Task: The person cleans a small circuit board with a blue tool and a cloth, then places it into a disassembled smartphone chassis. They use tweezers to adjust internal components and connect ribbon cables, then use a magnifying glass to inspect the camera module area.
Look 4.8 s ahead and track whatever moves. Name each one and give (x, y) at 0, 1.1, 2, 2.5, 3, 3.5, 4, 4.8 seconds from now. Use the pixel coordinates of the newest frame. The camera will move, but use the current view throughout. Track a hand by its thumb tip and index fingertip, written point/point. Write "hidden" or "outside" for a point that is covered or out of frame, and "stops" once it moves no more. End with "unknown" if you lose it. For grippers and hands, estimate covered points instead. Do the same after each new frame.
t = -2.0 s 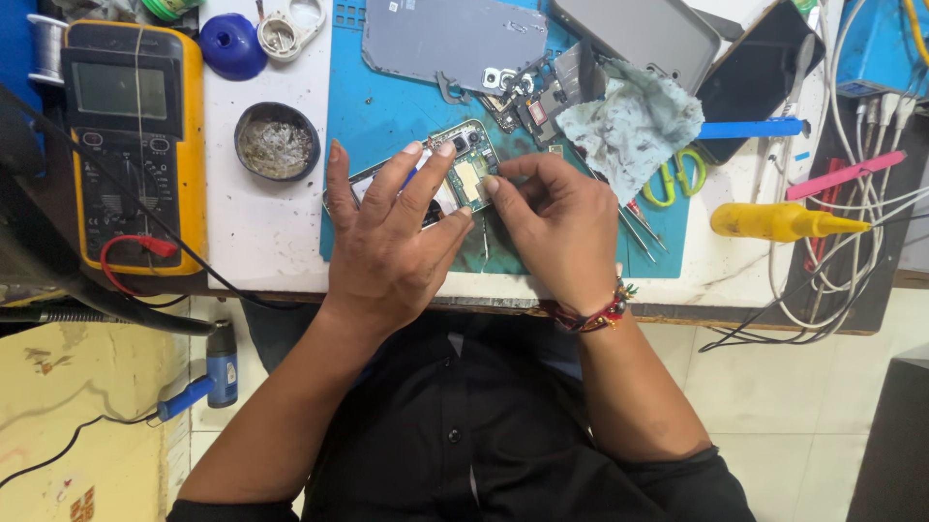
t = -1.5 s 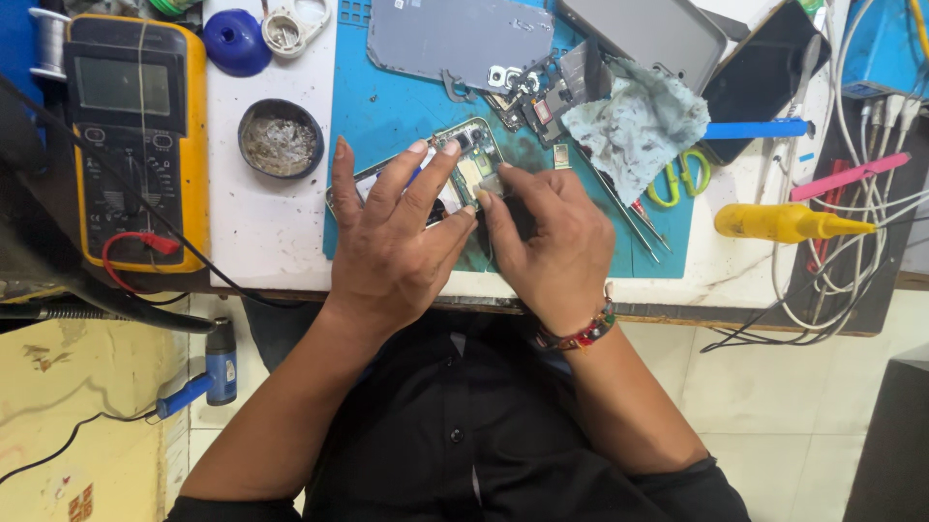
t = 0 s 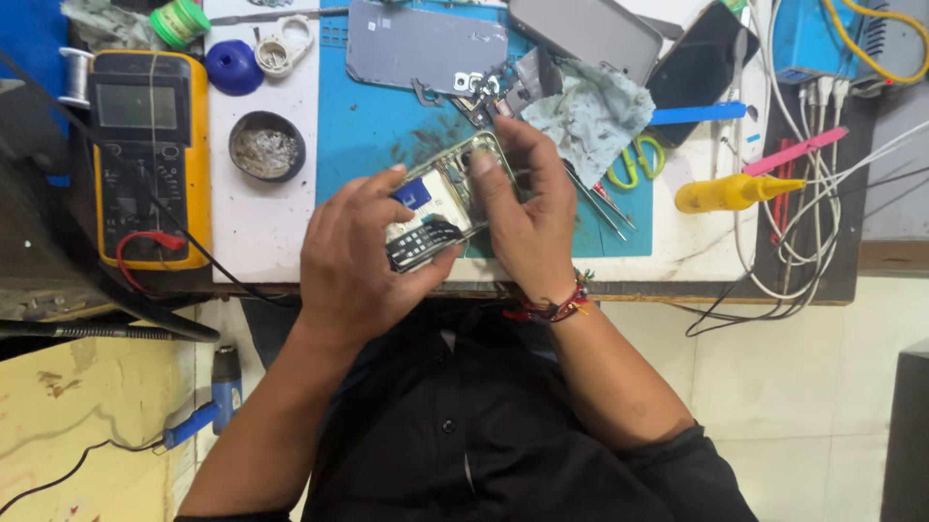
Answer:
opened smartphone chassis: (438, 206) (455, 292) (458, 292) (455, 292) (460, 296) (458, 295) (459, 284) (460, 279)
left hand: (450, 245)/(401, 207) (478, 299)/(471, 250) (481, 303)/(469, 253) (478, 303)/(463, 258) (480, 307)/(466, 255) (469, 303)/(462, 251) (467, 297)/(458, 244) (468, 302)/(457, 255)
right hand: (473, 166)/(496, 119) (485, 262)/(483, 215) (488, 265)/(492, 224) (498, 266)/(497, 224) (482, 269)/(492, 220) (484, 259)/(490, 210) (461, 272)/(503, 200) (466, 269)/(508, 197)

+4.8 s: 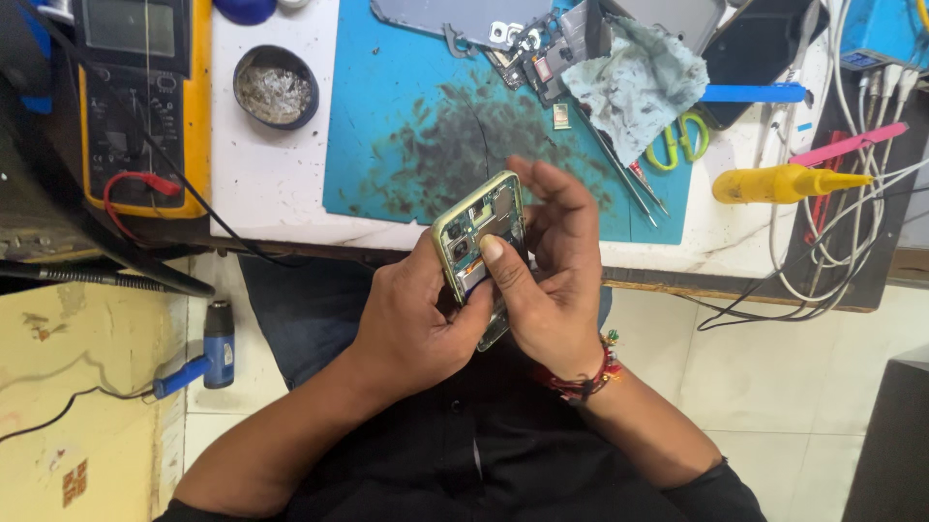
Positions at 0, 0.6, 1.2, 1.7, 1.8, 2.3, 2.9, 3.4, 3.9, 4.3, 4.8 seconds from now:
opened smartphone chassis: (482, 258) (484, 247) (360, 222) (359, 244) (400, 291) (437, 294) (415, 264) (393, 220) (394, 235) (505, 272) (532, 287)
white charging cable: hidden hidden hidden (527, 293) (578, 281) (526, 319) (582, 243) (498, 294) (504, 305) hidden hidden
left hand: (489, 283)/(480, 232) (486, 278)/(477, 230) (291, 246)/(373, 155) (262, 259)/(373, 176) (315, 293)/(439, 227) (400, 327)/(498, 240) (369, 255)/(450, 176) (257, 216)/(385, 133) (258, 249)/(386, 155) (493, 327)/(441, 190) (473, 290)/(495, 264)
right hand: (489, 248)/(539, 172) (483, 239)/(539, 168) (532, 312)/(512, 288) (551, 306)/(542, 289) (597, 297)/(592, 275) (553, 336)/(533, 318) (585, 228)/(562, 204) (497, 311)/(492, 290) (494, 319)/(501, 283) (537, 300)/(530, 260) (585, 302)/(562, 275)

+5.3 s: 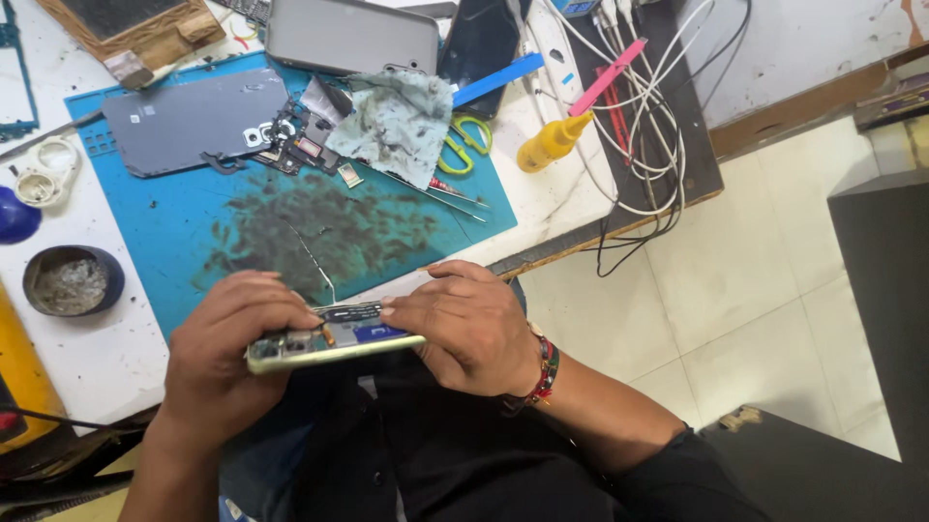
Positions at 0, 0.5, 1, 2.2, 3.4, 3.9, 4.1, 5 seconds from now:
opened smartphone chassis: (348, 334) (346, 291) (346, 284) (342, 284) (336, 281) (336, 281) (337, 280) (333, 286)
left hand: (305, 339)/(309, 316) (320, 295)/(315, 289) (323, 289)/(314, 285) (320, 289)/(311, 288) (316, 292)/(304, 284) stops
right hand: (428, 334)/(390, 315) (392, 308)/(388, 270) (385, 293)/(388, 268) (383, 294)/(382, 268) (391, 295)/(402, 279) stops

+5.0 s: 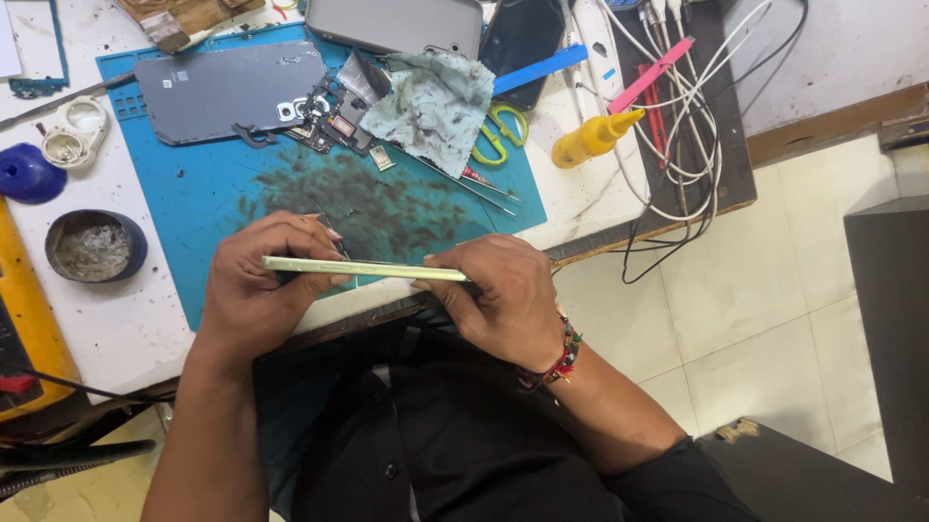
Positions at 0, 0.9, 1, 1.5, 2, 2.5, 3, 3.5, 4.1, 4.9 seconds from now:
opened smartphone chassis: (364, 268) (367, 269) (368, 264) (366, 263) (326, 239) (310, 243) (326, 237) (330, 247) (316, 239) (327, 241)
white charging cable: hidden hidden hidden hidden hidden hidden (394, 246) (409, 287) hidden hidden
red precision screwdriver: (473, 175) (473, 175) (473, 175) (473, 175) (473, 175) (473, 175) (473, 175) (473, 175) (421, 109) (450, 169)
stained light blue cloth: (431, 110) (431, 110) (431, 110) (431, 110) (431, 110) (431, 110) (431, 110) (431, 110) (432, 73) (415, 99)
left hand: (343, 273)/(334, 264) (344, 273)/(337, 266) (342, 271)/(335, 260) (346, 272)/(336, 252) (311, 270)/(216, 197) (348, 291)/(283, 228) (350, 292)/(284, 217) (351, 289)/(243, 201) (340, 285)/(244, 215) (330, 286)/(274, 254)
right hand: (424, 281)/(435, 268) (425, 278)/(435, 265) (424, 278)/(434, 265) (423, 282)/(430, 269) (404, 258)/(377, 227) (364, 291)/(367, 231) (407, 252)/(406, 212) (430, 273)/(431, 261) (419, 132)/(416, 114) (439, 174)/(469, 122)

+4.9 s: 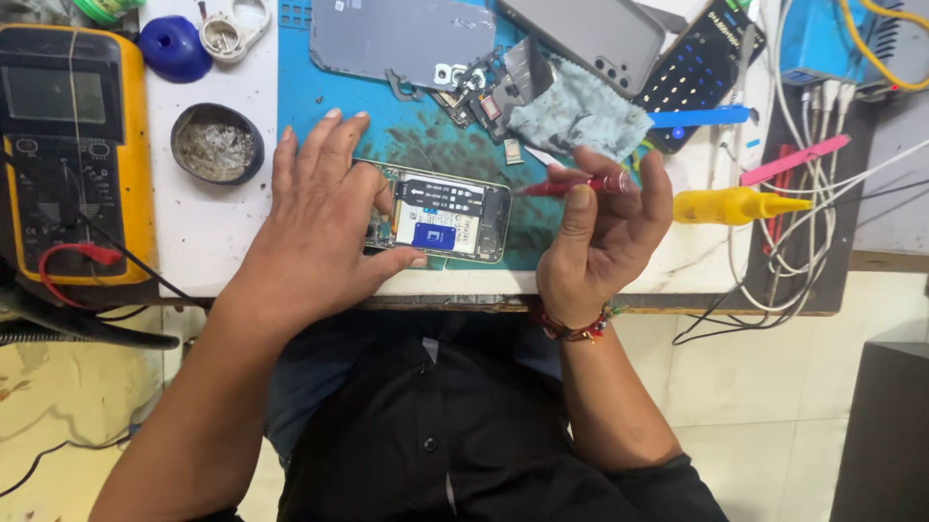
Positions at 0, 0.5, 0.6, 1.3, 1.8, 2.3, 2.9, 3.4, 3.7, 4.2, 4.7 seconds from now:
opened smartphone chassis: (431, 213) (428, 202) (428, 200) (428, 201) (428, 208) (422, 210) (420, 209) stops
red precision screwdriver: (578, 186) (566, 188) (562, 187) (545, 165) (536, 160) (530, 162) (532, 156) (579, 172) (567, 193) (557, 197) (534, 199)
left hand: (417, 259)/(375, 207) (423, 255)/(374, 205) (424, 255)/(375, 206) (425, 255)/(378, 161) (448, 259)/(421, 179) (487, 260)/(470, 190) (489, 255)/(469, 191) (492, 252)/(469, 192) (469, 234)/(463, 223) stops
right hand: (584, 193)/(644, 156) (575, 196)/(620, 169) (566, 196)/(608, 170) (559, 164)/(575, 132) (537, 159)/(548, 125) (550, 162)/(558, 118) (543, 165)/(555, 119) (587, 166)/(643, 129) (581, 160)/(642, 123) (562, 195)/(608, 168) (535, 198)/(558, 177)

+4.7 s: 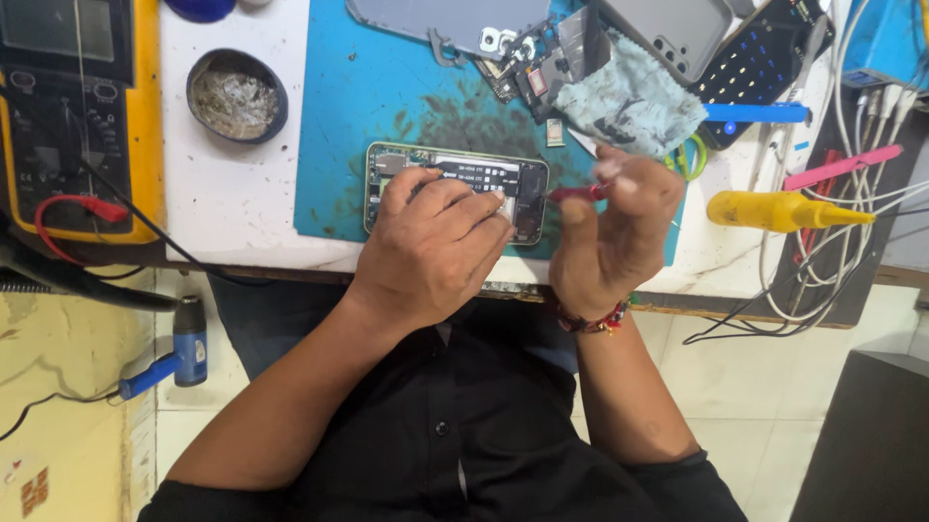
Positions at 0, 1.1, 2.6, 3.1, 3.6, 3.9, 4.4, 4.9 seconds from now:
red precision screwdriver: (578, 193) (584, 178) (568, 223) (587, 212) (581, 204) (581, 193) (615, 230) (556, 262)
left hand: (508, 231)/(501, 219) (506, 232)/(505, 218) (508, 236)/(500, 227) (384, 90)/(385, 56) (519, 249)/(508, 207) (522, 249)/(510, 206) (513, 240)/(510, 230) (511, 243)/(506, 227)
right hand: (587, 195)/(620, 176) (586, 182)/(621, 153) (565, 223)/(588, 217) (592, 214)/(612, 190) (603, 206)/(621, 178) (617, 199)/(662, 161) (640, 233)/(704, 211) (533, 254)/(553, 269)

